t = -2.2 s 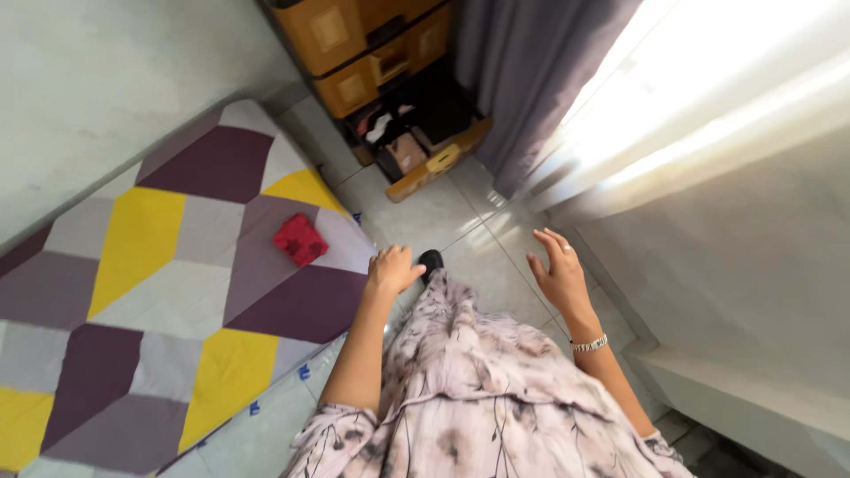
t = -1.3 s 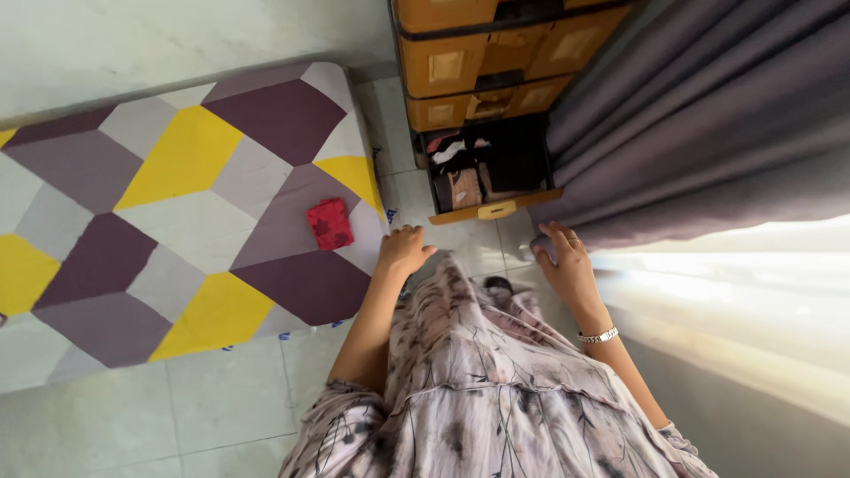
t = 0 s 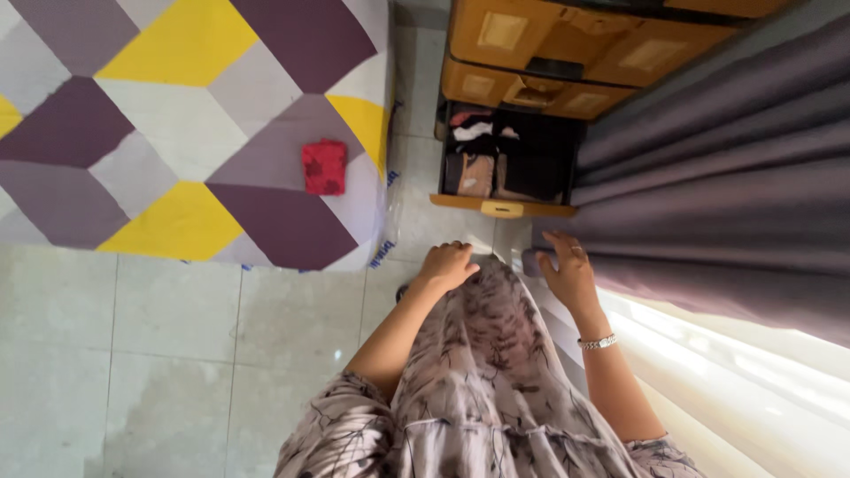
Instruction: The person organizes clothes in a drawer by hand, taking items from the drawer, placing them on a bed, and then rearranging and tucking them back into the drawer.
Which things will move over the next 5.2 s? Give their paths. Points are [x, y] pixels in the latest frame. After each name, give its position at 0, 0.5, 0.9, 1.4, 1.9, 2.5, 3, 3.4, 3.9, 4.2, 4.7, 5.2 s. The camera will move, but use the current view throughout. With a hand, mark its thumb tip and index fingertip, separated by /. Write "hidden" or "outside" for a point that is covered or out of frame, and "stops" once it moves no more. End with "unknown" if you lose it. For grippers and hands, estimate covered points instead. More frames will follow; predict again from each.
plastic drawer with orange front: [510, 163] [510, 163] [510, 163] [569, 128] [564, 129] [568, 126] [574, 149] stops
folded orange striped garment: [471, 174] [471, 174] [471, 174] [471, 174] [471, 174] [471, 174] [471, 174] [471, 174] [543, 153] [553, 100] [590, 95] [521, 118]
left hand: [476, 267]/[465, 252] [510, 182]/[497, 165] [534, 159]/[522, 147] [547, 159]/[547, 138] [541, 165]/[541, 147] [546, 160]/[545, 139] [538, 168]/[537, 149] [521, 157]/[523, 144] [539, 170]/[541, 146] [548, 86]/[536, 51] [510, 70]/[526, 70] [478, 106]/[507, 110]
right hand: [540, 254]/[548, 233] [541, 168]/[549, 140] [558, 149]/[560, 147] [559, 157]/[563, 152] [559, 155]/[563, 152] [568, 150]/[570, 150] [546, 134]/[529, 105] [542, 131]/[542, 108] [565, 172]/[559, 131] [596, 97]/[586, 72] [640, 78]/[642, 60] [558, 106]/[552, 92]

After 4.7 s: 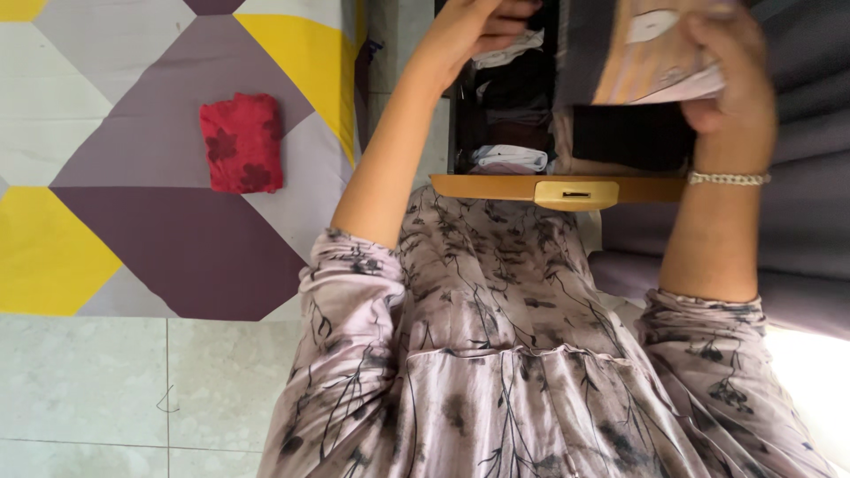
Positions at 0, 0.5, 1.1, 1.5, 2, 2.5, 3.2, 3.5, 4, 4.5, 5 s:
folded orange striped garment: [637, 46] [520, 70] [326, 113] [209, 176] stops
folded black cloth: [627, 137] [627, 137] [627, 137] [627, 137] [627, 137] [648, 95] [662, 92] [682, 97] [617, 108] [579, 110] [535, 110]
left hand: outside [449, 44]/[488, 57] [326, 126]/[325, 111] [213, 185]/[208, 181] [353, 102]/[326, 89] [569, 103]/[574, 97] [583, 143]/[581, 133] [573, 128]/[574, 118] [589, 128]/[550, 83] [500, 99]/[522, 105] [540, 131]/[524, 110]
right hand: [689, 33]/[692, 6] [567, 60]/[558, 39] [468, 78]/[460, 68] [488, 73]/[481, 62] [682, 75]/[674, 61] [642, 111]/[641, 80] [641, 140]/[642, 89] [664, 109]/[677, 71] [651, 104]/[615, 97] [657, 100]/[636, 89] [558, 134]/[542, 111]

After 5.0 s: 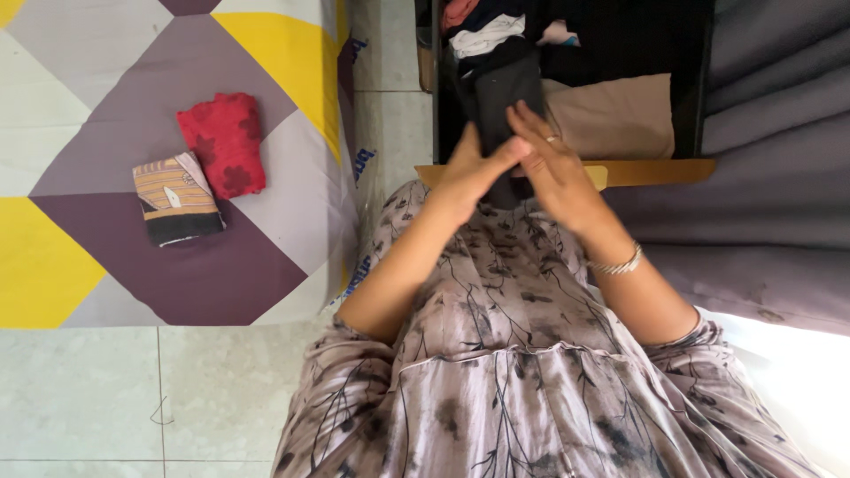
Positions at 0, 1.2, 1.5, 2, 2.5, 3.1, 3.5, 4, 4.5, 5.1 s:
plastic drawer with orange front: [571, 90] [571, 90] [571, 90] [571, 90] [571, 90] [571, 90] [599, 78] [607, 51] [611, 63] [598, 105]
folded black cloth: [507, 119] [373, 138] [312, 220] [250, 263] stops
folded beige cloth: [611, 119] [567, 96] [393, 169] [289, 243] [305, 231] [307, 238] [317, 224] stops
crumpled black garment: hidden hidden hidden hidden hidden hidden hidden outside outside [637, 18]
left hand: [517, 138]/[501, 116] [359, 153]/[366, 130] [301, 232]/[300, 215] [222, 266]/[195, 270] [311, 226]/[286, 234] [308, 238]/[257, 229] [475, 161]/[456, 126] [558, 190]/[539, 159] [556, 203]/[545, 174] [545, 207]/[531, 181]
right hand: [532, 142]/[516, 119] [609, 46]/[581, 43] [418, 123]/[416, 124] [330, 221]/[333, 205] [336, 227]/[345, 220] [373, 202]/[364, 197] [631, 93]/[631, 97] [628, 133]/[636, 153] [655, 54]/[678, 32] [671, 12]/outside

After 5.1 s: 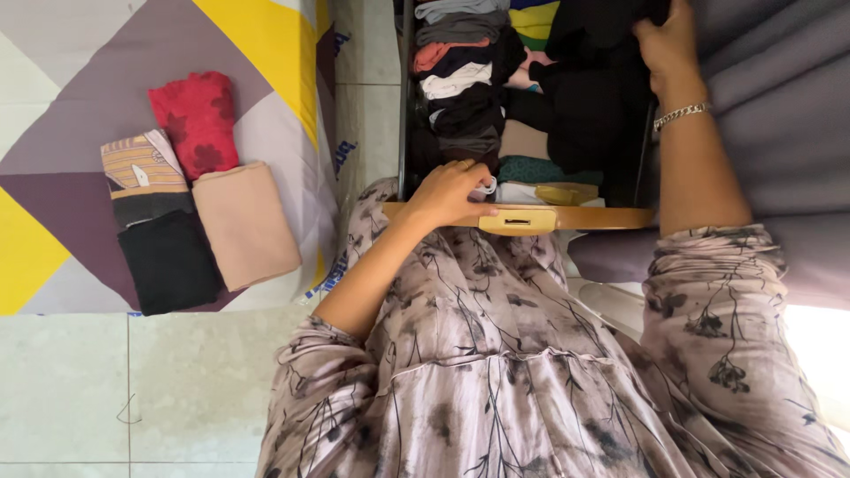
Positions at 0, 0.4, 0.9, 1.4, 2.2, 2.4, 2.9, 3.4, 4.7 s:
crumpled black garment: [604, 29] [622, 77] [540, 99] [458, 70] [360, 112] [314, 131] [236, 173] [232, 182] [232, 182]
large black garment: [584, 117] [584, 117] [584, 117] [606, 120] [630, 116] [559, 110] [423, 94] [339, 130] [481, 139]
left hand: [495, 212]/[483, 184] [543, 127]/[532, 104] [526, 93]/[526, 80] [433, 70]/[438, 49] [332, 120]/[336, 96] [278, 143]/[282, 118] [185, 169]/[201, 155] [279, 145]/[327, 123] [411, 110]/[416, 117]
right hand: [638, 27]/outside [647, 98]/[661, 58] [595, 150]/[604, 112] [599, 164]/[616, 104] [667, 107]/[658, 82] [617, 85]/[602, 62] [475, 47]/[455, 33] [361, 98]/[351, 88] [563, 164]/[580, 134]

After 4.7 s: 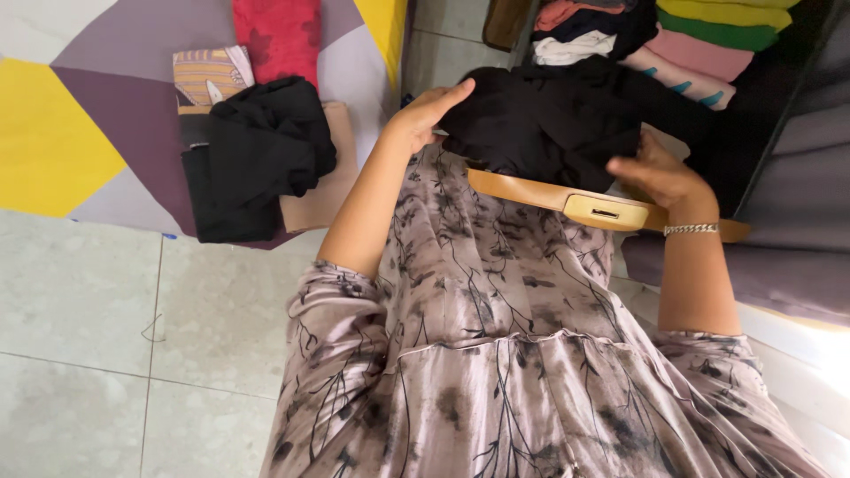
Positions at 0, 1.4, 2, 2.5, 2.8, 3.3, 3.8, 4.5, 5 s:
large black garment: [545, 122] [584, 113] [598, 103] [524, 146] [546, 145] [543, 145] [559, 101] [591, 211] [646, 183]
left hand: [472, 84]/[467, 92] [495, 107]/[481, 48] [501, 104]/[483, 60] [437, 121]/[419, 76] [530, 149]/[513, 98] [488, 143]/[470, 131] [566, 153]/[555, 112] [564, 232]/[614, 144] [639, 167]/[636, 151]
right hand: [616, 157]/[631, 127] [690, 89]/[677, 86] [705, 72]/[684, 69] [618, 138]/[594, 132] [614, 139]/[589, 131] [619, 140]/[593, 132] [590, 117]/[548, 122] [576, 209]/[568, 188] [663, 164]/[685, 128]

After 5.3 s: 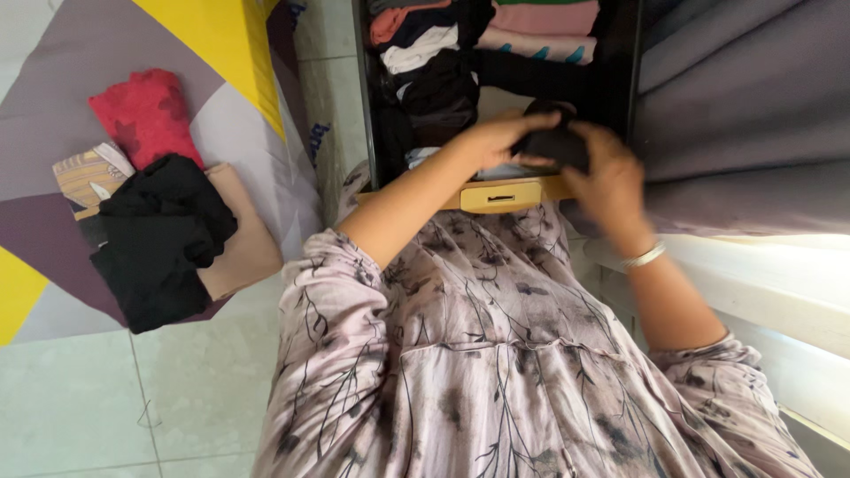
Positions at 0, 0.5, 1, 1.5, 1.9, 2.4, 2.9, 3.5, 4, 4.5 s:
crumpled black garment: [167, 215] [167, 215] [167, 215] [167, 215] [167, 215] [167, 215] [167, 215] [167, 215] [202, 246] [189, 245]
large black garment: [555, 139] [682, 142] [700, 140] [710, 146] [694, 146] [635, 114] [611, 106] [275, 96] [247, 42] [224, 66]
small mustard-yellow item: [560, 184] [560, 184] [560, 184] [560, 184] [572, 161] [300, 50] [253, 33] hidden hidden hidden
left hand: [551, 125]/[554, 127] [516, 158]/[532, 122] [525, 129]/[546, 109] [535, 126]/[550, 108] [546, 157]/[548, 156] [303, 57]/[305, 53] [285, 20]/[238, 1] [162, 240]/[152, 229] [116, 314]/[108, 306] [151, 277]/[127, 249]
right hand: [563, 168]/[578, 123] [689, 147]/[687, 119] [714, 142]/[710, 116] [725, 151]/[727, 121] [709, 150]/[710, 122] [651, 117]/[637, 108] [634, 103]/[626, 90] [279, 69]/[278, 63] [248, 8]/outside [277, 197]/[281, 195]

